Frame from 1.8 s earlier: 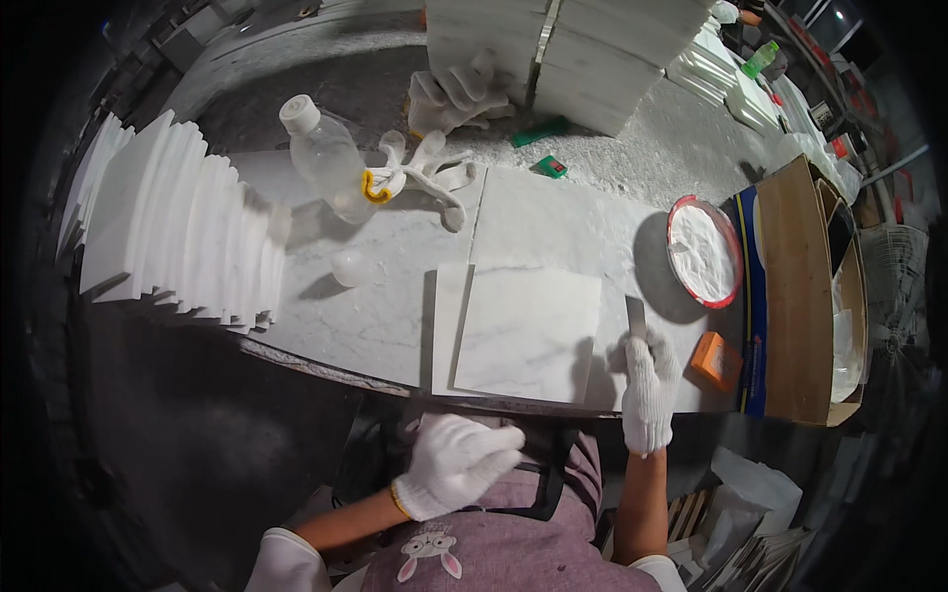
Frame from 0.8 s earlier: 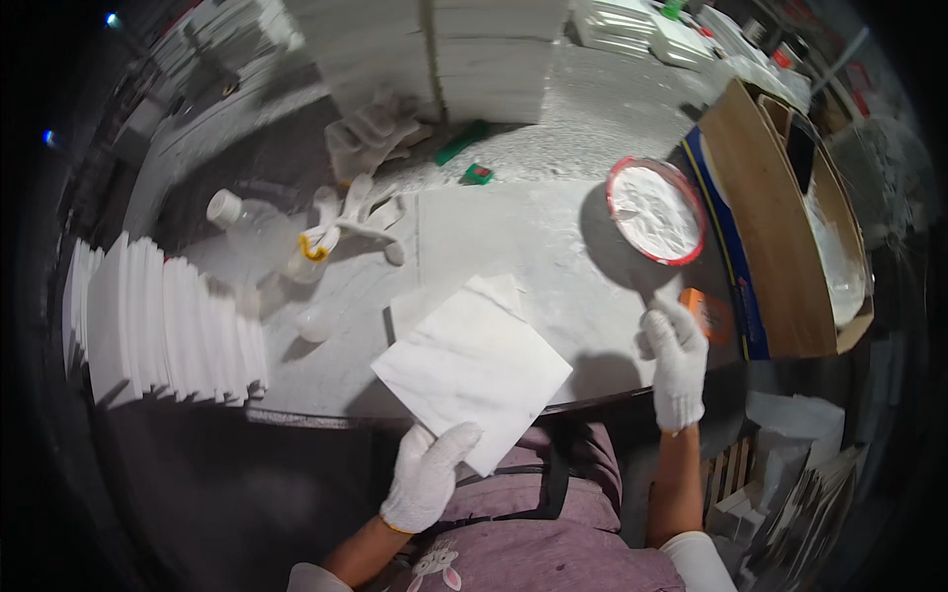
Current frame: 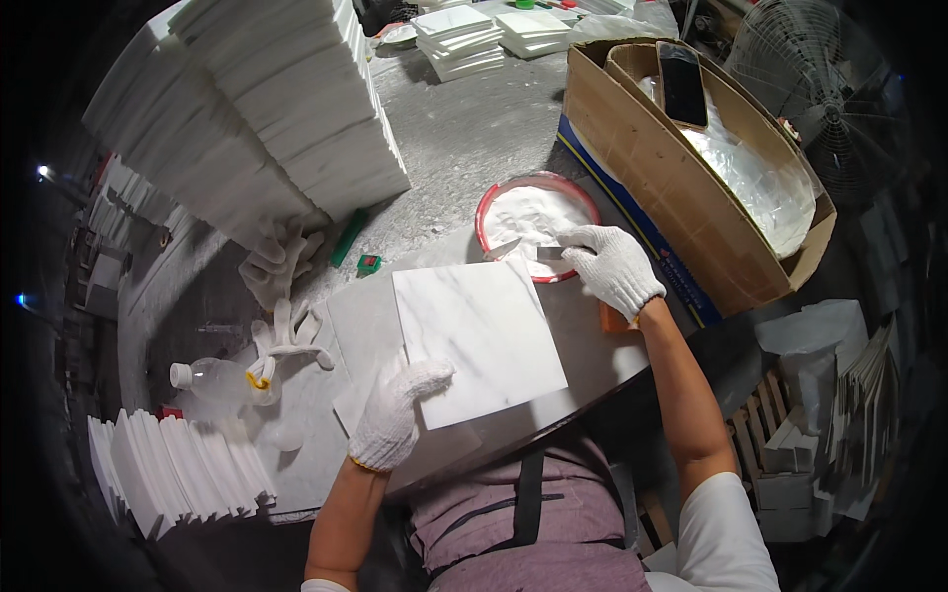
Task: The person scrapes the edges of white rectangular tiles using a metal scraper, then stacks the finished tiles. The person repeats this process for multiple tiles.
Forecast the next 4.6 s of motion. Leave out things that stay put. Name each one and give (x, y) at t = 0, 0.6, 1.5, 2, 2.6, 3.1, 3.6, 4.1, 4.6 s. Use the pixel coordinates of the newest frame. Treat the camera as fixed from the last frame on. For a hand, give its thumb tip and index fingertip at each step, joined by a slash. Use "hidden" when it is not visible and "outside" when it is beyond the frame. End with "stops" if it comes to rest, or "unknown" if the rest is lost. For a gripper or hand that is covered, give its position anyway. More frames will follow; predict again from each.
white square marble tile: (477, 340) (498, 311) (466, 274) (414, 424) (423, 424) (415, 424) (412, 415) stops
flat metal scraper blade: (554, 253) (541, 241) (618, 260) (519, 338) (503, 348) (476, 341) (419, 367) (411, 375) (408, 379)
left hand: (427, 380)/(448, 375) (447, 320)/(464, 313) (453, 310)/(432, 306) (367, 439)/(375, 439) (379, 435)/(381, 443) (366, 439)/(347, 423) (494, 499)/(474, 443) (491, 483)/(479, 445) (479, 475)/(472, 451)
right hand: (569, 252)/(562, 239) (563, 249)/(557, 228) (619, 292)/(612, 272) (543, 364)/(533, 355) (528, 365)/(525, 354) (512, 357)/(505, 337) (457, 366)/(442, 351) (453, 372)/(427, 362) (455, 374)/(425, 368)

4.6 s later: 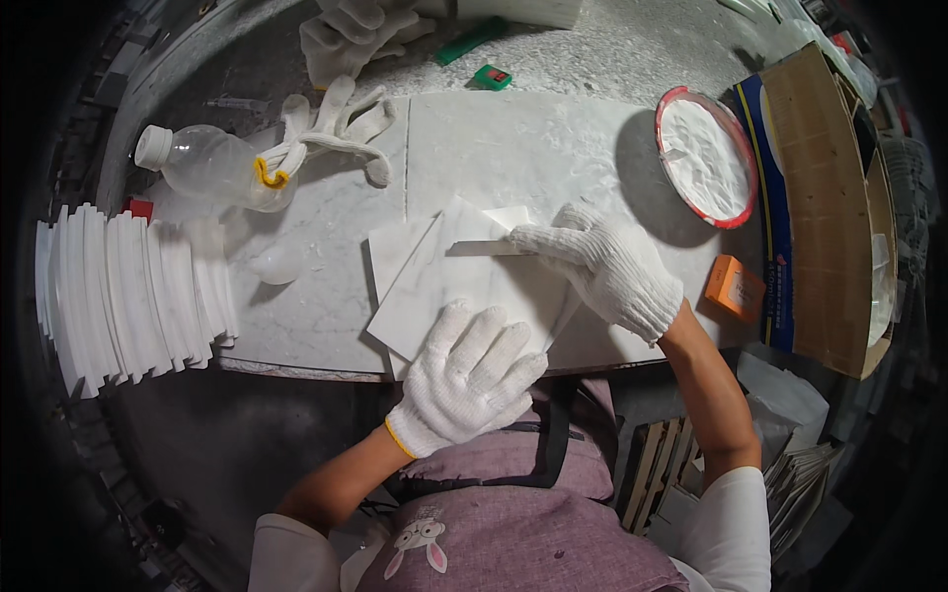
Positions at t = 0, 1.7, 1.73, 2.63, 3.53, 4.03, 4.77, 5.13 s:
flat metal scraper blade: (487, 241) (489, 245) (489, 245) (507, 262) (603, 241) (694, 282) (652, 316) (610, 317)
left hand: (521, 393)/(532, 364) (527, 398)/(534, 357) (527, 399)/(534, 357) (530, 399)/(535, 361) (536, 411)/(542, 361) (531, 295)/(522, 226) (517, 391)/(517, 345) (419, 338)/(392, 293)
right hand: (551, 261)/(517, 237) (555, 254)/(517, 234) (556, 256)/(517, 236) (563, 266)/(529, 245) (647, 277)/(632, 239) (686, 307)/(661, 287) (654, 327)/(635, 309) (620, 332)/(600, 295)

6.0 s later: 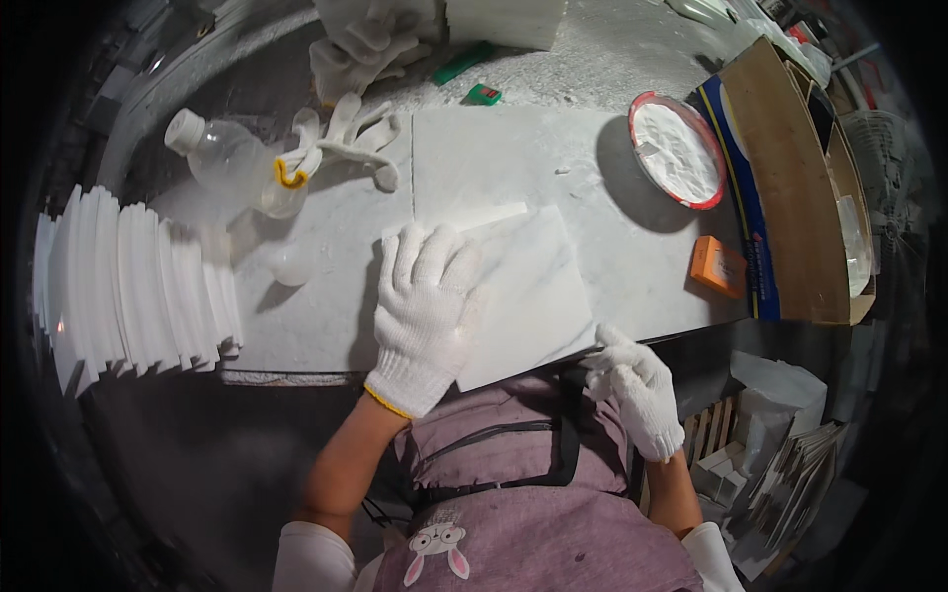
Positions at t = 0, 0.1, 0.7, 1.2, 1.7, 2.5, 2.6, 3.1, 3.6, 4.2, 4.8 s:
flat metal scraper blade: (590, 360) (589, 366) (698, 214) (676, 192) (684, 191) (557, 243) (557, 243) (526, 321) (595, 315) (581, 270) (552, 253)
small translucent squeeze bottle: (289, 265) (289, 265) (289, 265) (289, 265) (289, 265) (289, 265) (289, 265) (289, 265) (289, 265) (279, 267) (435, 277)
left hand: (469, 289)/(467, 246) (466, 279)/(463, 234) (498, 283)/(501, 233) (498, 281)/(494, 234) (487, 274)/(489, 233) (482, 264)/(488, 236) (483, 263)/(488, 234) (501, 318)/(483, 272) (404, 338)/(359, 314) (301, 269)/(274, 272) (453, 286)/(439, 260)
right hand: (617, 364)/(600, 343) (619, 368)/(605, 348) (726, 250)/(728, 232) (701, 205)/(701, 191) (714, 211)/(709, 199) (593, 269)/(598, 242) (597, 270)/(602, 243) (562, 344)/(554, 307) (606, 332)/(592, 315) (597, 301)/(596, 255) (579, 285)/(563, 244)

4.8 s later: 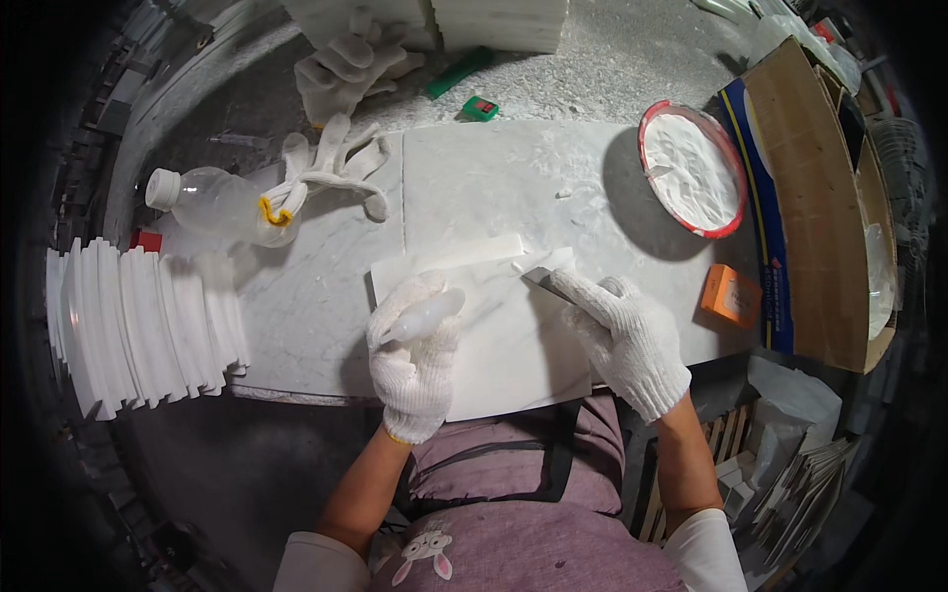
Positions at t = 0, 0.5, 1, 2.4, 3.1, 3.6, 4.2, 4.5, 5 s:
flat metal scraper blade: (551, 286) (539, 276) (536, 272) (571, 298) (593, 291) stops
small translucent squeeze bottle: (424, 317) (428, 313) (430, 311) (409, 274) (461, 271) (468, 269) (472, 269) stops
left hand: (445, 322)/(431, 295) (461, 319)/(447, 294) (458, 315)/(450, 295) (417, 279)/(399, 239) (430, 275)/(452, 242) (437, 275)/(457, 246) stops
right hand: (579, 319)/(563, 277) (559, 311)/(543, 267) (555, 316)/(544, 269) (576, 341)/(578, 293) (587, 329)/(602, 293) stops

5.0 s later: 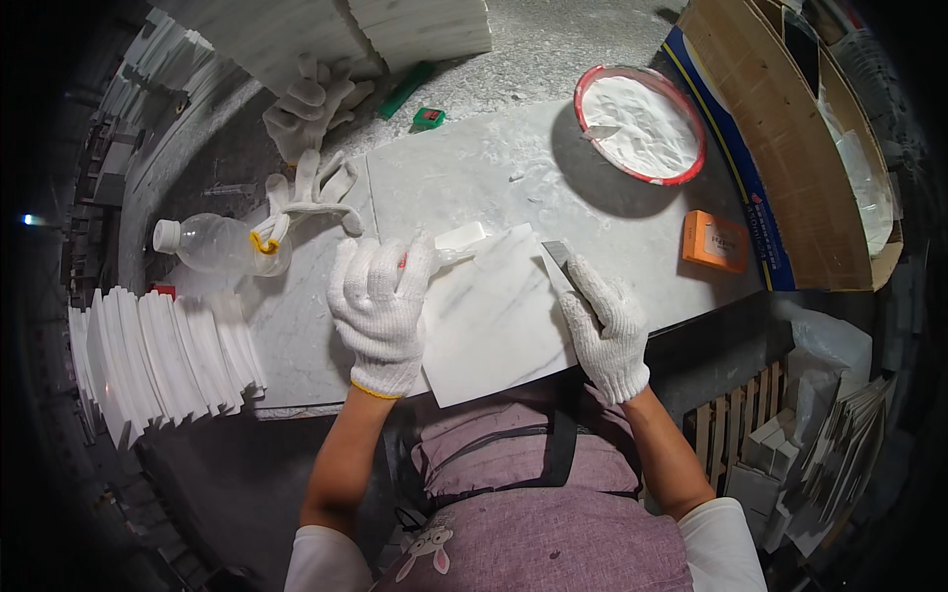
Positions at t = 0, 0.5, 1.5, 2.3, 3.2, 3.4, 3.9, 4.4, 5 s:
flat metal scraper blade: (563, 263) (571, 264) (612, 284) (552, 362) (514, 410) (503, 422) (586, 273) (519, 285) (525, 300)
small translucent squeeze bottle: (437, 259) (351, 283) (283, 290) stops
left hand: (416, 270)/(425, 244) (359, 290)/(329, 265) (299, 305)/(260, 299) (487, 340)/(463, 253) (460, 311)/(444, 267) (485, 292)/(481, 245) (560, 428)/(583, 388) (509, 399)/(516, 373) (513, 391)/(512, 369)
right hand: (565, 301)/(574, 260) (575, 303)/(581, 262) (613, 312)/(602, 298) (568, 379)/(557, 359) (549, 418)/(535, 401) (537, 434)/(519, 416) (614, 305)/(603, 279) (565, 305)/(544, 279) (573, 322)/(548, 298)

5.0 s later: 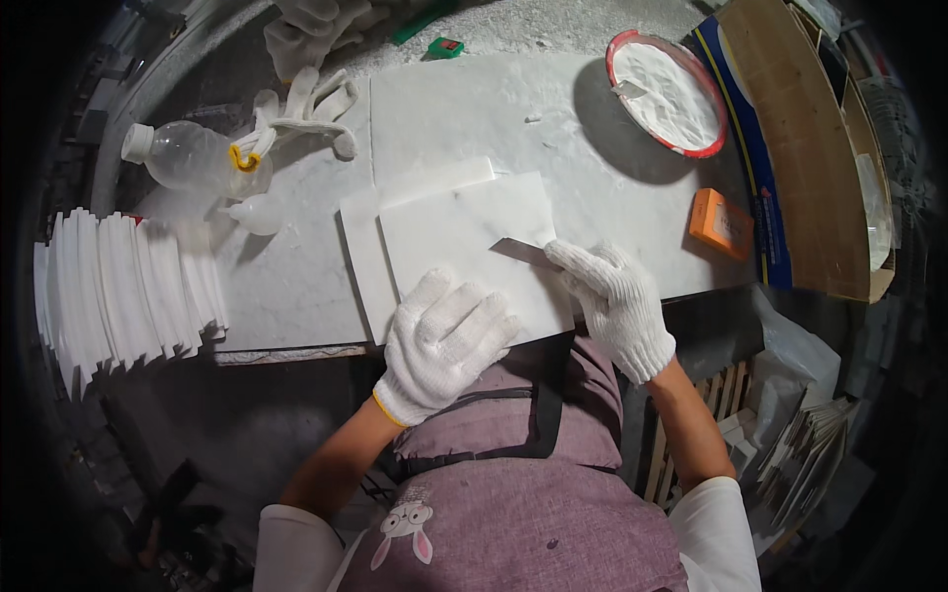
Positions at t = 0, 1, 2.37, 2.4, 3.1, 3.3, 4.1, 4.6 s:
flat metal scraper blade: (526, 250) (523, 272) (661, 265) (657, 267) (628, 261) (626, 264) (527, 294) (536, 294)
left hand: (503, 348)/(507, 322) (505, 349)/(512, 323) (558, 429)/(575, 385) (553, 410)/(568, 365) (567, 317)/(570, 289) (570, 324)/(574, 285) (510, 359)/(526, 313) (503, 346)/(520, 305)
right hand: (574, 280)/(552, 250) (576, 285)/(547, 259) (653, 301)/(643, 272) (651, 300)/(639, 275) (620, 278)/(617, 241) (620, 276)/(612, 241) (567, 295)/(561, 282) (565, 294)/(546, 283)

